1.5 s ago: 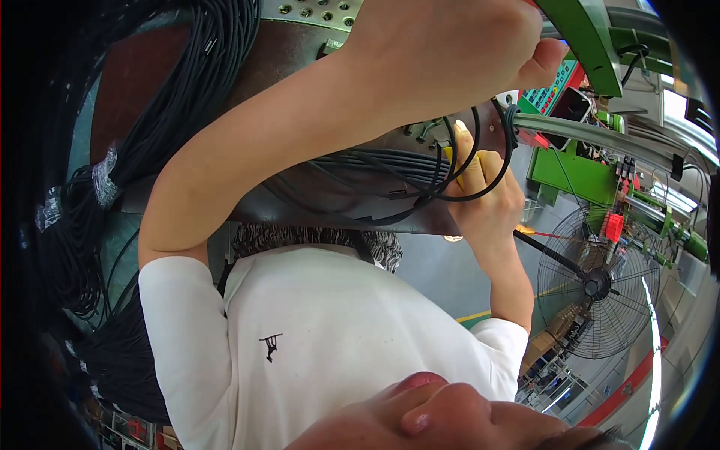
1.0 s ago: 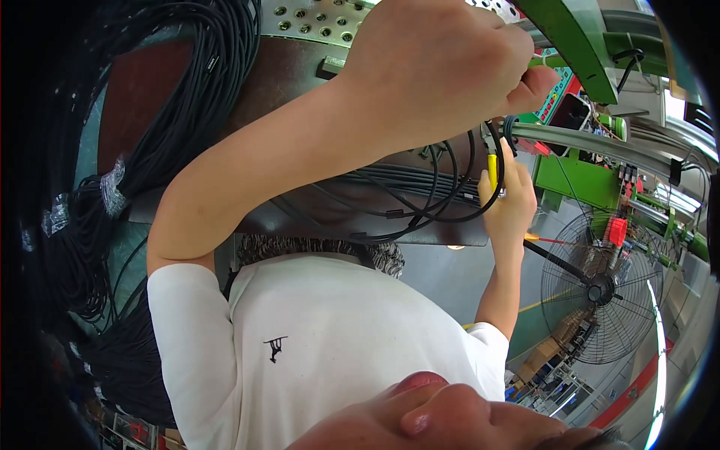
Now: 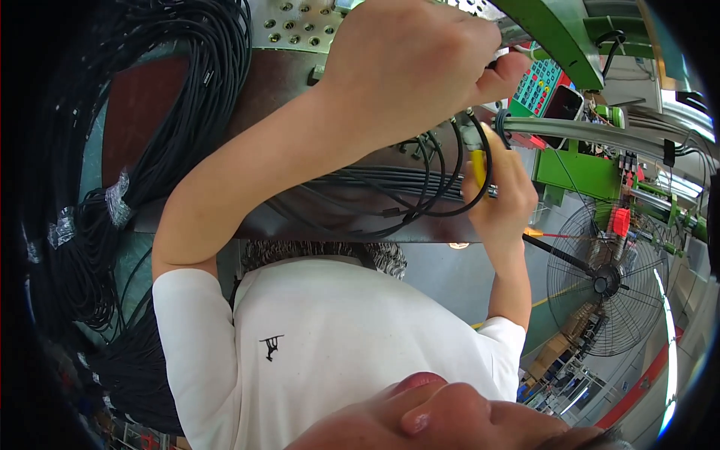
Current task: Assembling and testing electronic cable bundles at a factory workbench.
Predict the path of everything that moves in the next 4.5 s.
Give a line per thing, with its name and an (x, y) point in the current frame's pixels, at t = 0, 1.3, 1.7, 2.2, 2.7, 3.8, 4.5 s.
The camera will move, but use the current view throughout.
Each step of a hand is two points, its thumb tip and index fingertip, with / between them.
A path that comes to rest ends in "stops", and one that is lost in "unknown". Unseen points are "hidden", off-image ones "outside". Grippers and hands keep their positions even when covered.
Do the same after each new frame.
yellow-handled cutting pliers: (477, 157) (492, 159) (537, 166) (535, 140) (531, 93) (531, 93) hidden
metal mold insert bar: hidden hidden (409, 125) (371, 123) (415, 151) hidden hidden
bunch of four black cables: (421, 207) (427, 209) (433, 216) (357, 213) (406, 222) (366, 89) (369, 99)
black plastic molding runner: (419, 146) (413, 143) (405, 134) (452, 220) stops
left hand: (518, 52)/(473, 50) (506, 84)/(479, 65) (500, 74)/(474, 49) (299, 75)/(304, 64) (355, 124)/(361, 112) outside/(389, 3) (363, 9)/(354, 1)
right hand: (474, 168)/(485, 126) (506, 175)/(505, 125) (512, 171)/(537, 138) (556, 115)/(562, 108) (545, 170)/(555, 157) (439, 24)/(439, 18) (430, 38)/(432, 37)

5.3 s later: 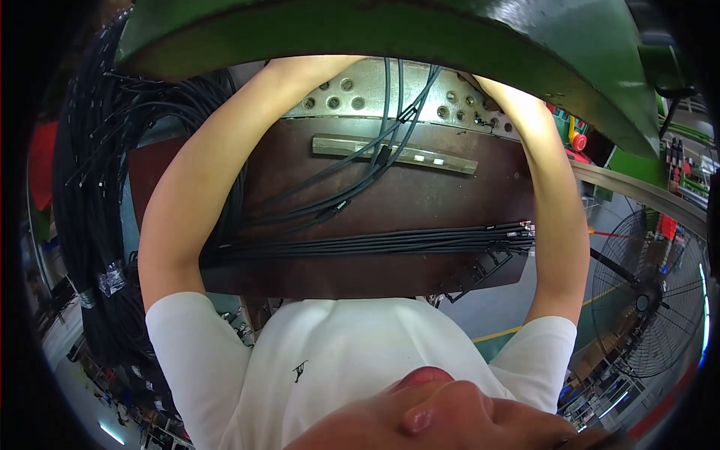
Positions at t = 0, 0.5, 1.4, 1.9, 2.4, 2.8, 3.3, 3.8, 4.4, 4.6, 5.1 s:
right hand: (463, 55)/(468, 45) (466, 52)/(470, 41) (446, 48)/(448, 35) (461, 60)/(465, 49) (462, 59)/(464, 50) (463, 52)/(463, 45) (500, 264)/(509, 250) (461, 252)/(463, 243) (533, 263)/(547, 250) (502, 262)/(504, 249) (503, 207)/(520, 183)

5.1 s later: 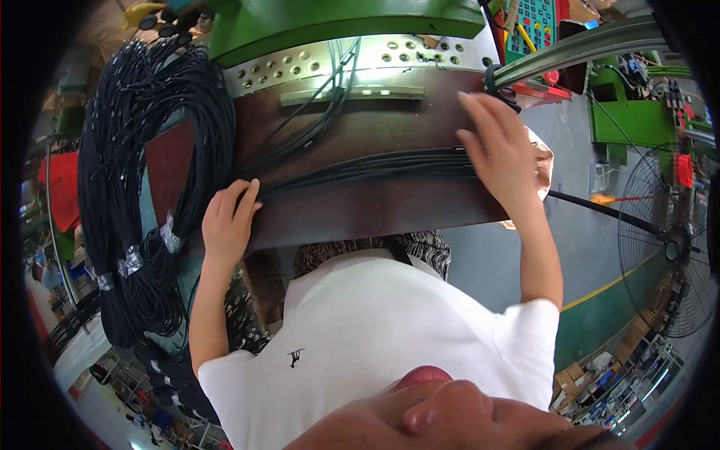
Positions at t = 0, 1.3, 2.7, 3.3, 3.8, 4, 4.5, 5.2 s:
metal mold insert bar: (352, 94) (393, 142) (393, 130) stops
bunch of four black cables: hidden (412, 194) (371, 190) (358, 175) (362, 167) (367, 165) (381, 166) (391, 168)
left hand: (254, 203)/(252, 182) (411, 216)/(420, 215) (371, 187)/(392, 208) (349, 166)/(383, 184) (353, 171)/(387, 193) (359, 169)/(388, 209) (381, 171)/(396, 221) (382, 173)/(397, 225)
right hand: (471, 133)/(474, 100) (463, 104)/(445, 97) (398, 111)/(391, 99) (381, 137)/(376, 129) (407, 142)/(395, 128) (397, 141)/(398, 129) (401, 141)/(390, 125) (426, 129)/(426, 122)

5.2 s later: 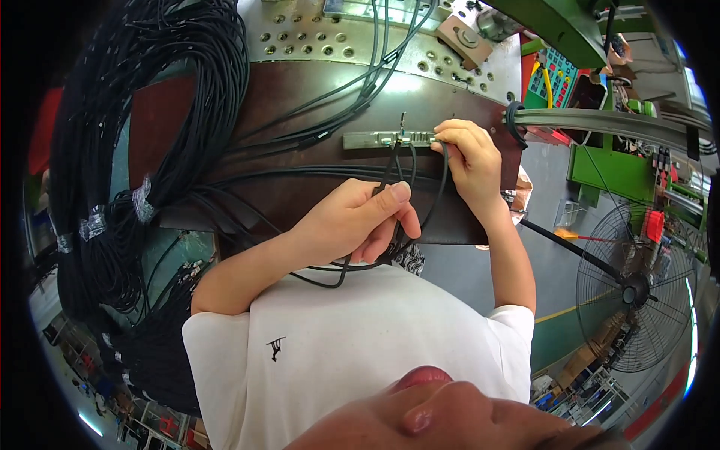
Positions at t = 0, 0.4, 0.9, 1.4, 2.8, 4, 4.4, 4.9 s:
metal mold insert bar: hidden hidden hidden hidden hidden (418, 5) (360, 65) (366, 69)
metal mold insert bar: (408, 139) (408, 139) (408, 139) (408, 139) (408, 139) (408, 139) (408, 139) (399, 125)
bunch of four black cables: (369, 87) (369, 87) (369, 87) (369, 87) (369, 87) (378, 85) (141, 98) hidden
bunch of four black cables: (405, 177) (409, 180) (423, 213) (411, 213) (419, 199) (420, 189) (420, 189) (403, 181)
left hand: (406, 183)/(404, 236) (417, 193)/(412, 250) (418, 212)/(407, 294) (413, 219)/(405, 284) (373, 259)/(377, 236) (396, 34)/(414, 63) (89, 74)/(104, 75) (401, 184)/(395, 191)
right hand: (441, 144)/(444, 138) (443, 158)/(440, 143) (495, 208)/(487, 186) (439, 184)/(433, 172) (449, 151)/(456, 142) (439, 8)/(451, 6) (408, 74)/(412, 63) (418, 131)/(417, 113)

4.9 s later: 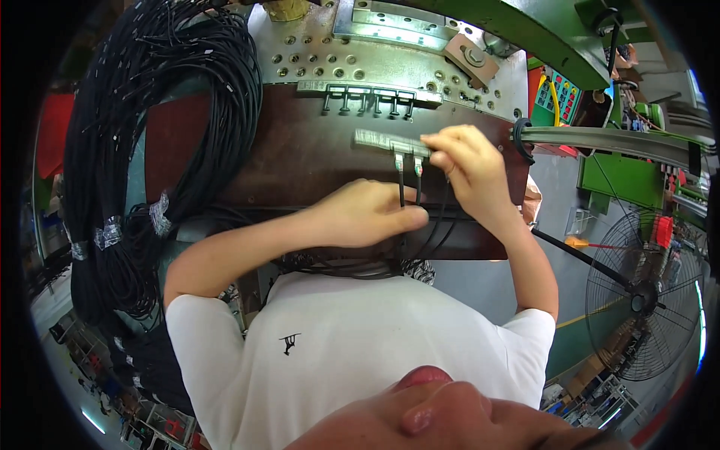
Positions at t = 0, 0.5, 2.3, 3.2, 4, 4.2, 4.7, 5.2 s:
bunch of four black cables: (416, 202) (382, 119) (395, 140) (370, 134) (380, 132) (380, 132) (383, 139) (384, 145)
left hand: (413, 206)/(409, 212) (415, 8)/(405, 17) (377, 33)/(374, 27) (390, 18)/(387, 3) (328, 32)/(317, 17) (357, 33)/(359, 15) (377, 31)/(378, 29) (362, 30)/(362, 22)
right hand: (431, 153)/(429, 136) (447, 29)/(447, 22) (491, 45)/(493, 39) (455, 31)/(458, 26) (456, 35)/(456, 30) (463, 34)/(461, 29) (441, 48)/(444, 47) (443, 48)/(446, 46)

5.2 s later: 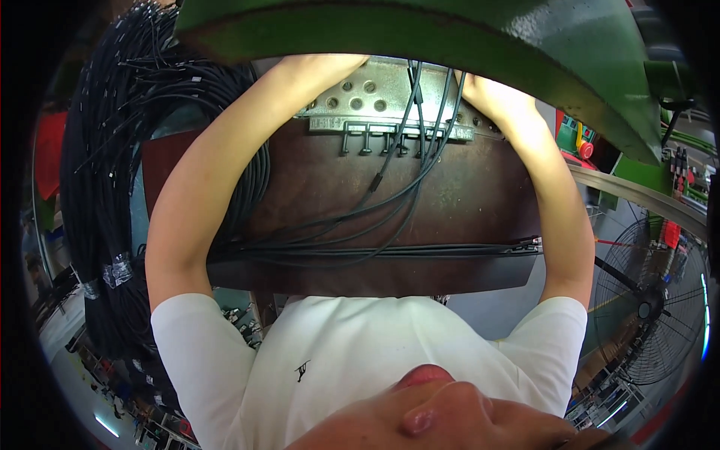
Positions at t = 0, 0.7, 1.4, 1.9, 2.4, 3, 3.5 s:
left hand: (372, 46)/(371, 34) (390, 46)/(384, 29) (373, 38)/(368, 26) (353, 101)/(343, 57) (293, 265)/(290, 244) (287, 256)/(285, 243) (422, 311)/(431, 289)
right hand: (463, 64)/(466, 61) (464, 57)/(471, 47) (471, 60)/(475, 50) (508, 122)/(514, 98) (470, 264)/(479, 251) (476, 253)/(478, 250) (461, 179)/(477, 140)

